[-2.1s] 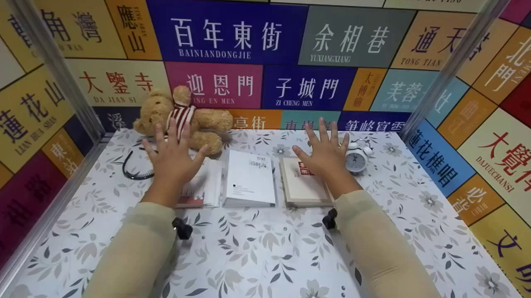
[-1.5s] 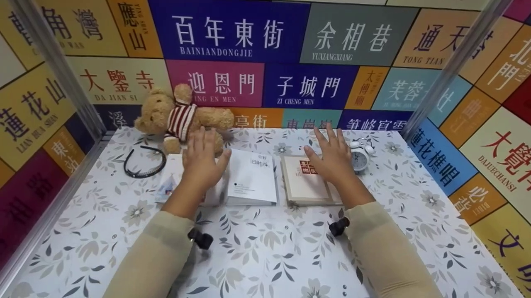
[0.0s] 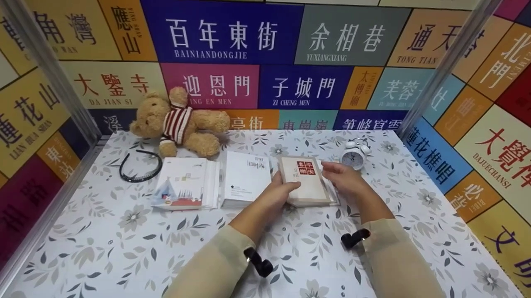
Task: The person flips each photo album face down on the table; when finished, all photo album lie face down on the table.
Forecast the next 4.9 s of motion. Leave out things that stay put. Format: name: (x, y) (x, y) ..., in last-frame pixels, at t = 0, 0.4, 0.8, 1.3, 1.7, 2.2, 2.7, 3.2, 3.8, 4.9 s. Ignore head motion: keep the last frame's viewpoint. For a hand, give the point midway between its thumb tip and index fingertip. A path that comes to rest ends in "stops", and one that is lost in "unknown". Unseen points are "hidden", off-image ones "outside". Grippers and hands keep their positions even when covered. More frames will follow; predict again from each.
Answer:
beige photo album with red seal design: (304, 180) (306, 180) (304, 173) (305, 168) (306, 168) (315, 169) (315, 174) (313, 180) stops
left hand: (299, 171) (302, 172) (295, 159) (305, 161) (304, 162) (306, 171) (298, 171) (298, 167) (279, 153) (228, 158)
right hand: (326, 164) (319, 172) (309, 164) (315, 149) (317, 150) (331, 152) (341, 162) (338, 169) (315, 157) (269, 163)

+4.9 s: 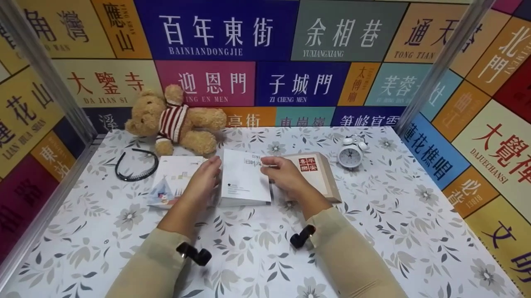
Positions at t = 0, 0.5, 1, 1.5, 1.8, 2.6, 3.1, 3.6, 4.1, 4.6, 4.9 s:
white photo album: (246, 176) (246, 177) (244, 173) (243, 168) (244, 166) (250, 165) (255, 168) (255, 169) (246, 175) stops
left hand: (224, 156) (229, 162) (229, 158) (234, 154) (240, 151) (243, 157) (235, 164) (234, 163) (227, 160) stops
right hand: (266, 160) (265, 163) (260, 166) (256, 156) (257, 150) (262, 149) (275, 144) (276, 145) (273, 155) stops

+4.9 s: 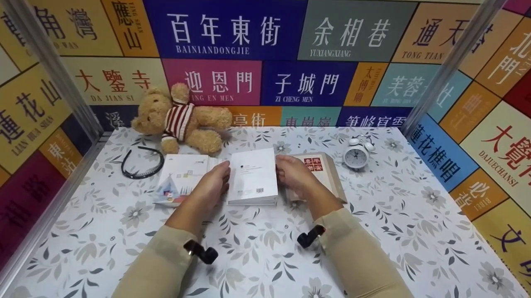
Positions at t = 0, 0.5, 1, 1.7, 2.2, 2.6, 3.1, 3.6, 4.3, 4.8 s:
colorful illustrated photo album with blue spine: (186, 180) (186, 180) (186, 180) (186, 180) (186, 179) (181, 178) (186, 168) (201, 167) (196, 169) (194, 176)
left hand: (234, 160) (222, 152) (186, 145) (162, 155) (167, 163) (161, 159) (176, 146) (197, 154) (192, 158) (175, 165)
right hand: (281, 154) (276, 143) (233, 153) (209, 163) (205, 170) (201, 173) (201, 165) (214, 151) (212, 158) (222, 158)

